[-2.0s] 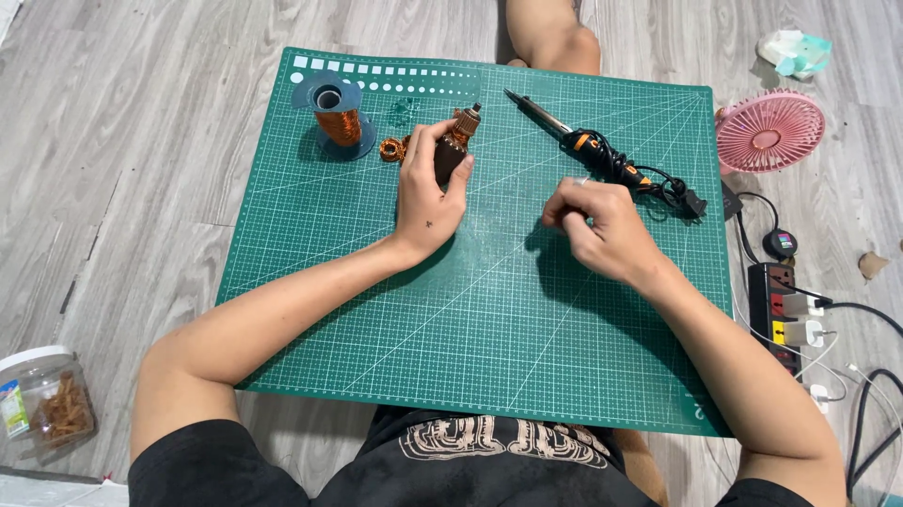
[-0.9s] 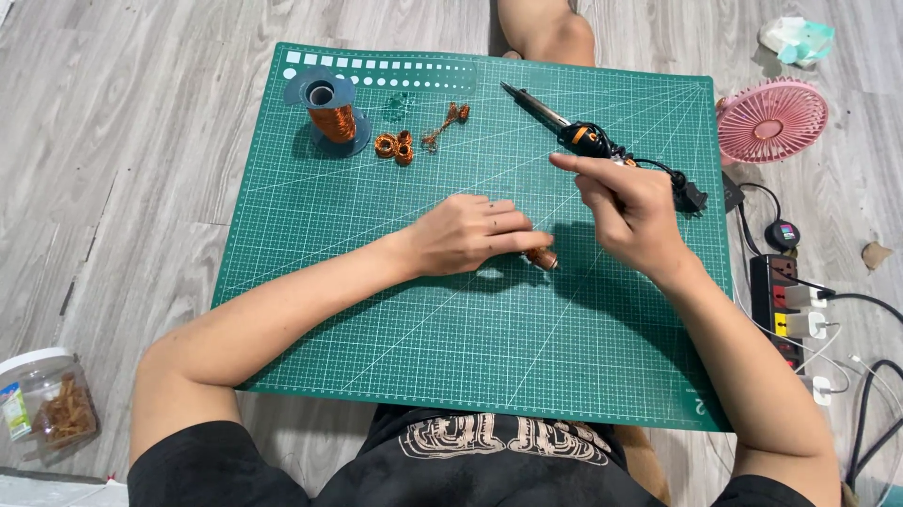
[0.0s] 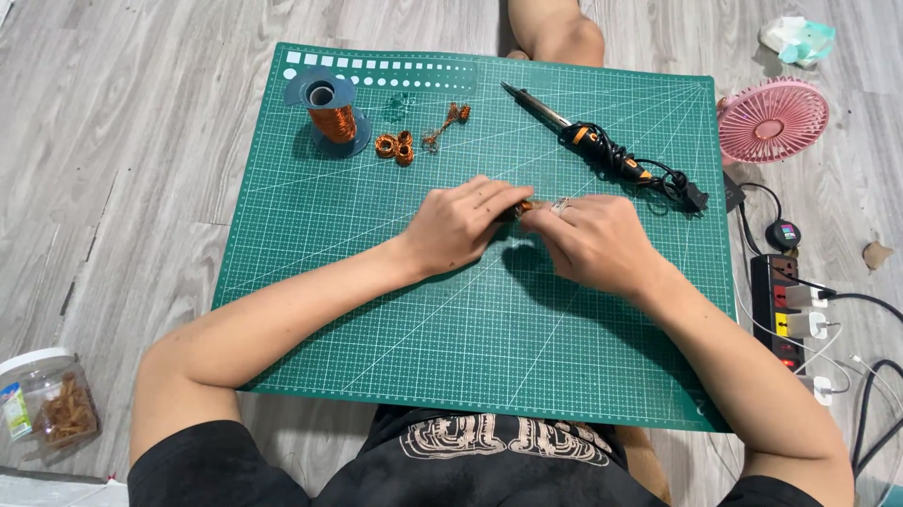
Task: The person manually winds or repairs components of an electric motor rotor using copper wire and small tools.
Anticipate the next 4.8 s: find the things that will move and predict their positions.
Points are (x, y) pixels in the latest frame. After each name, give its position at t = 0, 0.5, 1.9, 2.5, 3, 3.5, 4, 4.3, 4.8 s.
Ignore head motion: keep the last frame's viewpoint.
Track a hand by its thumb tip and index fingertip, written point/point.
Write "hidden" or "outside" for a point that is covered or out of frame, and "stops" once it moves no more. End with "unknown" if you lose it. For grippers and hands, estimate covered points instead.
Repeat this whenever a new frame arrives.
electric motor rotor with copper windings: (511, 211) (519, 234) (514, 220) (503, 211) (496, 198) (508, 210) (508, 215) (513, 221) (479, 169)
left hand: (510, 221)/(528, 186) (516, 239)/(536, 221) (502, 228)/(531, 199) (507, 226)/(524, 194) (508, 215)/(517, 178) (506, 222)/(527, 192) (509, 230)/(529, 190) (511, 231)/(536, 206) (495, 185)/(491, 144)
right hand: (538, 230)/(532, 224) (554, 198)/(546, 210) (551, 192)/(550, 182) (556, 212)/(539, 199) (538, 209)/(547, 210) (538, 221)/(531, 213) (546, 197)/(546, 191) (550, 183)/(555, 171) (526, 214)/(517, 195)

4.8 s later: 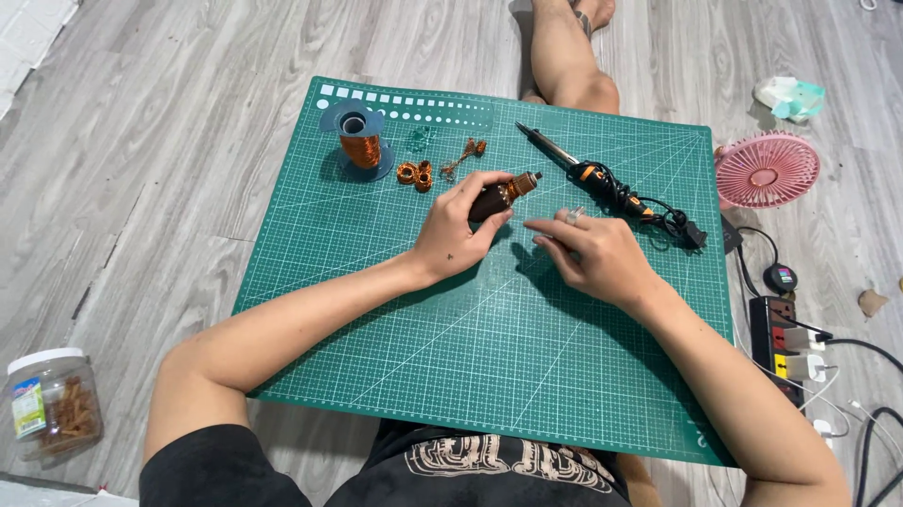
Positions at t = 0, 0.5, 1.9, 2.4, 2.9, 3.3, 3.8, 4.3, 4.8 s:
electric motor rotor with copper windings: (495, 199) (518, 245) (521, 261) (521, 252) (504, 210) (506, 214) (525, 253) (516, 226) (520, 241)
left hand: (510, 214)/(508, 176) (524, 252)/(540, 218) (519, 266)/(542, 248) (524, 264)/(543, 240) (518, 227)/(524, 192) (505, 227)/(521, 191) (522, 263)/(542, 231) (518, 239)/(529, 211) (519, 252)/(538, 224)
right hand: (537, 242)/(529, 224) (562, 223)/(556, 218) (550, 247)/(553, 238) (555, 224)/(550, 229) (545, 236)/(540, 231) (535, 260)/(531, 250) (560, 231)/(554, 226) (547, 240)/(547, 229) (556, 242)/(552, 239)

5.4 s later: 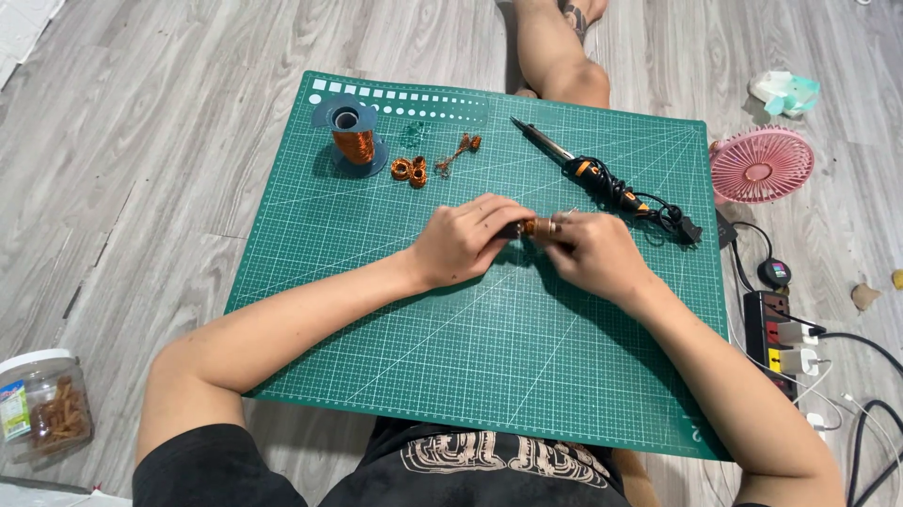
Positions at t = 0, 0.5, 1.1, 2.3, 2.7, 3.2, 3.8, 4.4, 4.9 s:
left hand: (512, 235)/(529, 213) (510, 241)/(533, 212) (509, 230)/(524, 199) (504, 225)/(520, 199) (515, 239)/(544, 219) (501, 229)/(522, 201) (518, 247)/(543, 230) (518, 241)/(537, 228) (512, 232)/(523, 198)
right hand: (543, 241)/(534, 230) (548, 229)/(542, 217) (534, 241)/(538, 233) (528, 251)/(531, 243) (557, 214)/(555, 202) (526, 251)/(522, 240) (556, 215)/(552, 210) (573, 200)/(571, 182) (559, 234)/(540, 223)

